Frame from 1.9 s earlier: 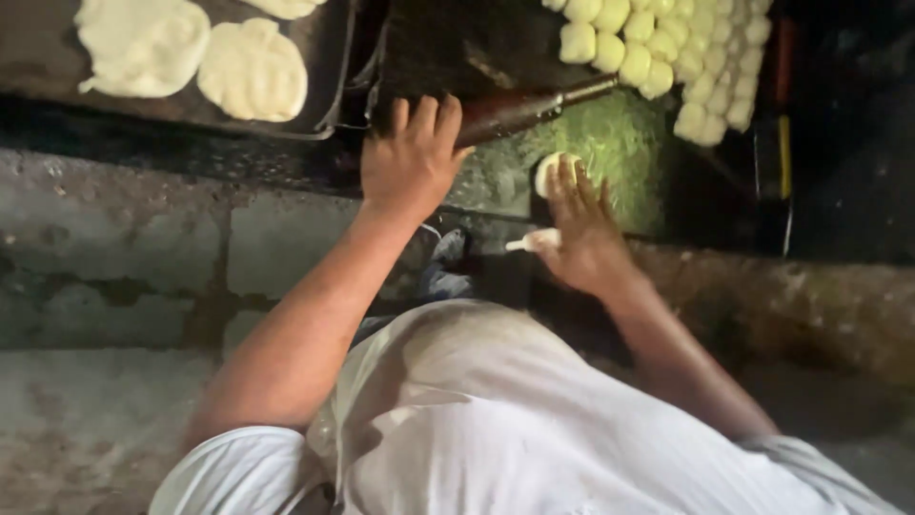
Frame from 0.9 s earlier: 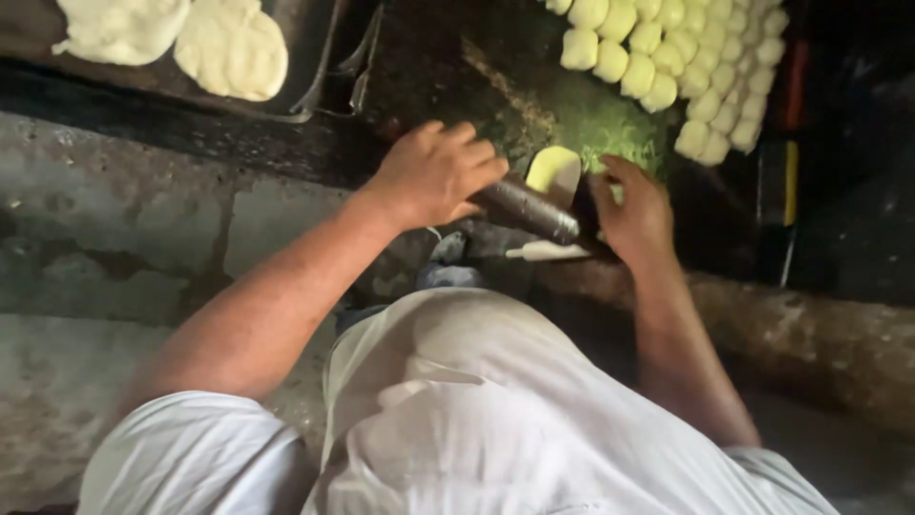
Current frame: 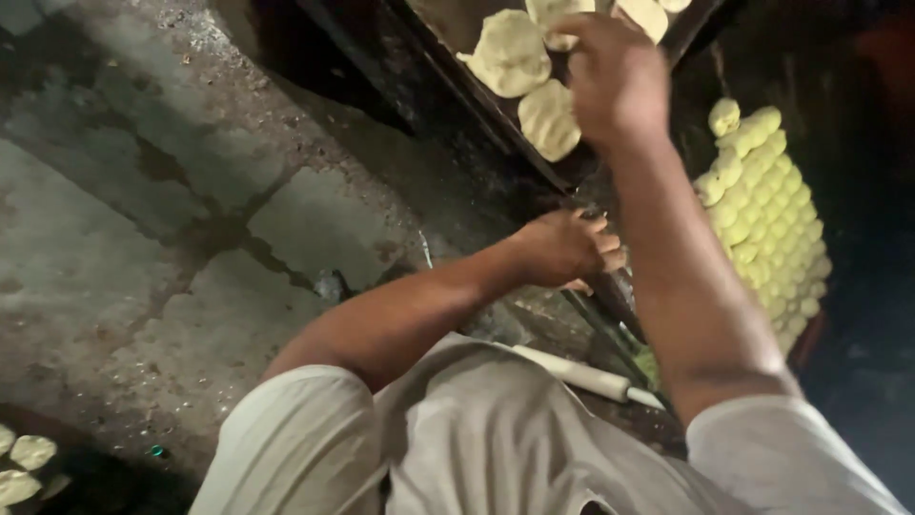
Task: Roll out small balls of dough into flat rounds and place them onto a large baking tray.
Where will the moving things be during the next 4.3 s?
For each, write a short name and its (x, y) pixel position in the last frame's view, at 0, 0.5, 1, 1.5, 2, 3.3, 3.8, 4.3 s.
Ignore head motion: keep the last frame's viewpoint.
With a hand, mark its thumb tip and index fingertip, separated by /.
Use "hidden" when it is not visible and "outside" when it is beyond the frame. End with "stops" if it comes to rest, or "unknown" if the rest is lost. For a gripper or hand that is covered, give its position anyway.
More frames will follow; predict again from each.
dark wooden rolling pin: (608, 286) (610, 294) (616, 254) (611, 320) (606, 316) (613, 300) (618, 266) (626, 260)
piece of pale dough: hidden hidden hidden hidden hidden hidden (717, 327) (614, 309)
left hand: (585, 295)/(614, 259) (575, 292)/(604, 259) (589, 269)/(603, 225) (599, 320)/(611, 277) (585, 318)/(626, 294) (584, 286)/(606, 272) (595, 279)/(616, 240) (598, 273)/(620, 233)
right hand: (603, 45)/(589, 22) (706, 216)/(731, 202) (650, 338)/(676, 307) (682, 367)/(679, 369) (661, 348)/(669, 337) (782, 186)/(790, 166) (693, 324)/(728, 306) (637, 347)/(651, 322)

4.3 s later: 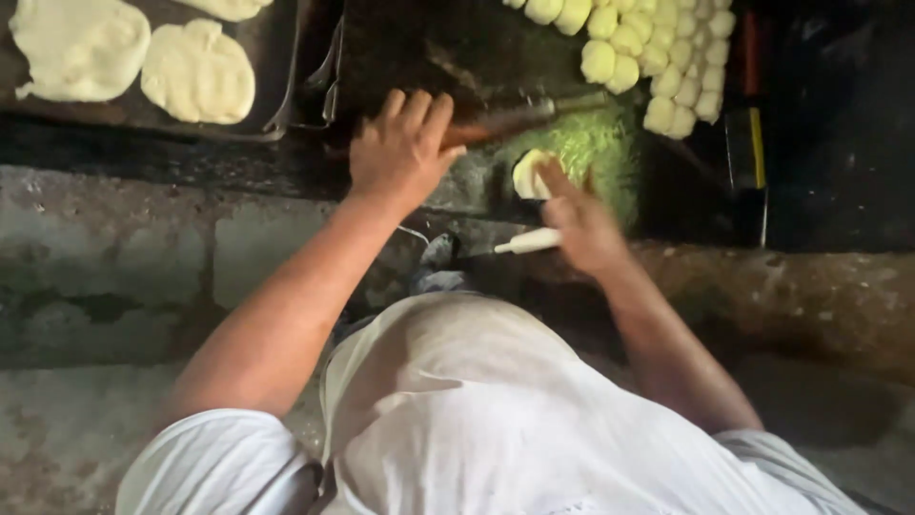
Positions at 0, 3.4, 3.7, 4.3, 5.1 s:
dark wooden rolling pin: (479, 127) hidden hidden (445, 119) (422, 118)
piece of pale dough: (533, 175) outside outside hidden hidden
left hand: (463, 161)/(448, 104) (373, 131)/(378, 86) (395, 138)/(407, 98) (399, 161)/(391, 100) (400, 148)/(389, 86)
right hand: (563, 204)/(565, 167) outside outside outside outside

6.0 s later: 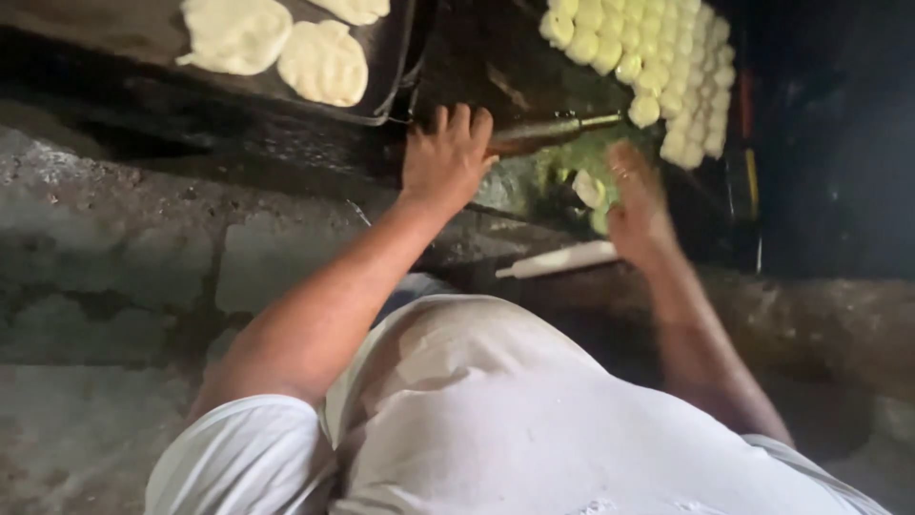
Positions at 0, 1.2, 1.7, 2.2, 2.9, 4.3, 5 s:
dark wooden rolling pin: (512, 139) (532, 184) (526, 154) (504, 151) (520, 153) (558, 196) (543, 184)
piece of pale dough: (588, 189) (572, 175) outside hidden hidden hidden hidden
piece of pale dough: hidden hidden hidden hidden (670, 111) (597, 166) outside
left hand: (492, 160)/(481, 111) (495, 194)/(528, 151) (486, 172)/(496, 128) (475, 161)/(481, 129) (497, 179)/(496, 124) (524, 211)/(545, 165) (501, 196)/(517, 163)
right hand: (615, 202)/(617, 146) (587, 172)/(597, 157) outside outside (670, 120)/(674, 96) (641, 197)/(636, 196) outside

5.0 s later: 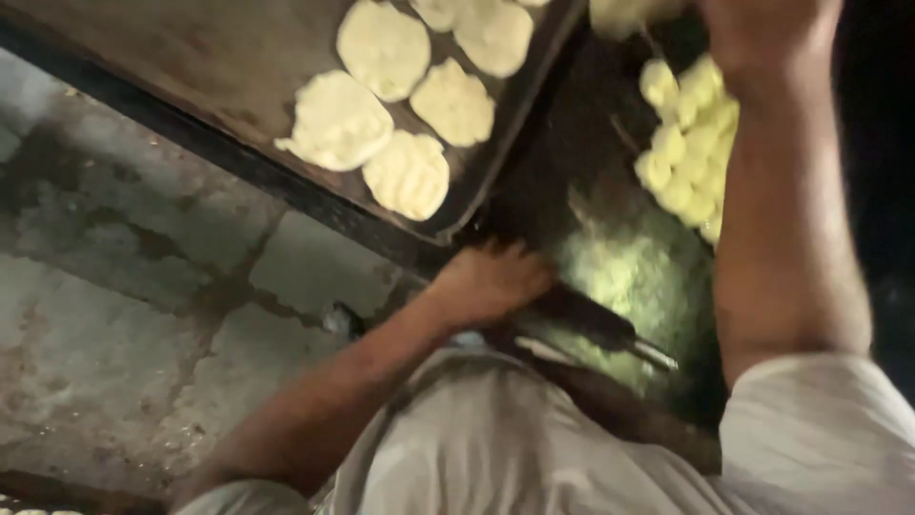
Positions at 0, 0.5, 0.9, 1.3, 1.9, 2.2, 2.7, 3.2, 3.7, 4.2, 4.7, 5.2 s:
dark wooden rolling pin: (569, 308) (565, 283) (563, 305) (561, 268) (576, 338) (593, 311) (556, 348) (570, 325) (567, 337) (546, 320) (566, 314) (562, 271)
piece of pale dough: hidden hidden (643, 195) (620, 362) (652, 402) (652, 402) (628, 361) (247, 202) (201, 147) (244, 129) stops
piece of pale dough: hidden hidden hidden hidden hidden hidden hidden hidden hidden hidden (697, 223) (634, 374)
left hand: (523, 303)/(550, 278) (513, 293)/(542, 257) (529, 317)/(552, 273) (534, 292)/(537, 249) (547, 343)/(564, 295) (600, 309)/(596, 259) (522, 347)/(547, 322) (549, 333)/(565, 289) (539, 343)/(554, 305) (523, 339)/(541, 295) (529, 320)/(547, 274) (530, 286)/(532, 246)

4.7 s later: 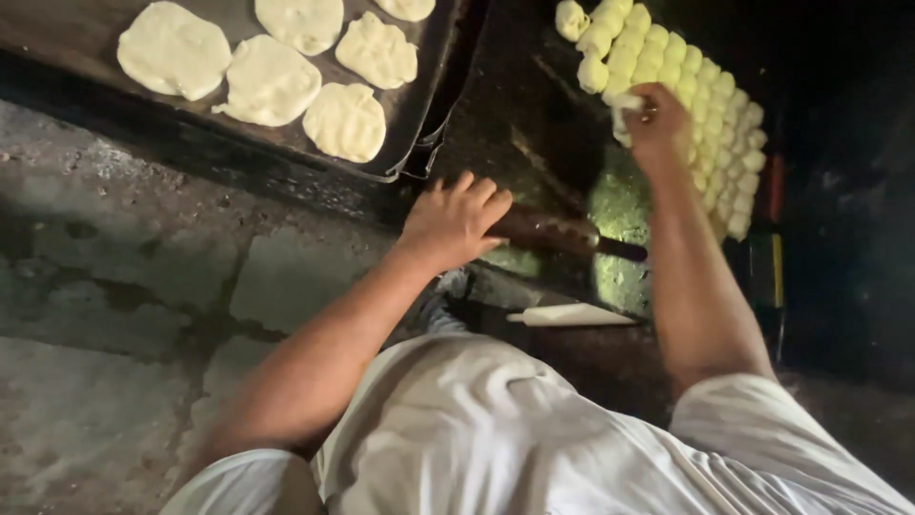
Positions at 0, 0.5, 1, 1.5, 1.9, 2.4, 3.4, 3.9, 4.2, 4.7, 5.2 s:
dark wooden rolling pin: (532, 230) (521, 196) (553, 249) (543, 263) (536, 255) (546, 253) (538, 245) (517, 218) (510, 214) (545, 276) (548, 279)
piece of pale dough: (623, 112) (598, 242) (598, 242) (598, 242) (596, 224) hidden hidden hidden hidden hidden hidden
piece of pale dough: hidden hidden hidden hidden hidden hidden hidden hidden (559, 271) (571, 265) (584, 257)
left hand: (501, 247)/(506, 196) (495, 219)/(488, 176) (545, 244)/(534, 203) (512, 274)/(533, 236) (511, 269)/(530, 232) (527, 264)/(534, 222) (506, 262)/(524, 218) (496, 242)/(496, 195) (491, 238)/(481, 195) (520, 284)/(523, 232) (520, 288)/(541, 251)
right hand: (626, 120)/(636, 94) (568, 277)/(587, 250) (650, 250)/(648, 251) (602, 257)/(601, 243) (625, 210)/(634, 192) (325, 31)/(289, 20) (721, 33)/(718, 32) unknown

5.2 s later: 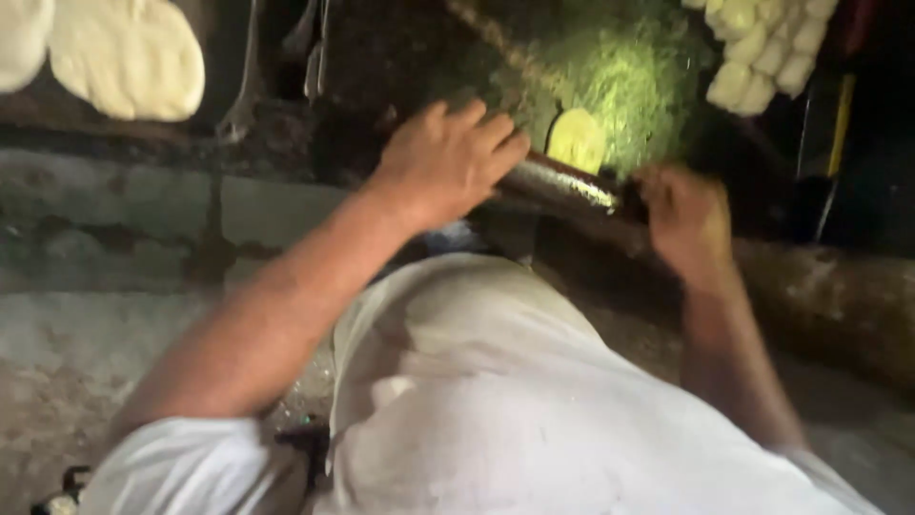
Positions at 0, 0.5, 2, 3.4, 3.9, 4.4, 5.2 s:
dark wooden rolling pin: (532, 175) (494, 177) (466, 90) (514, 179) (508, 137) (476, 145) (473, 110)
piece of pale dough: (576, 142) (597, 125) hidden hidden hidden hidden hidden
piece of pale dough: hidden hidden outside (573, 134) outside hidden hidden
left hand: (486, 194)/(512, 138) (458, 165)/(471, 141) (449, 128)/(433, 60) (477, 188)/(505, 137) (462, 138)/(476, 98) (440, 153)/(442, 110) (443, 142)/(436, 71)
right hand: (658, 170)/(649, 166) (631, 114)/(631, 95) outside (598, 130)/(610, 105) outside unknown

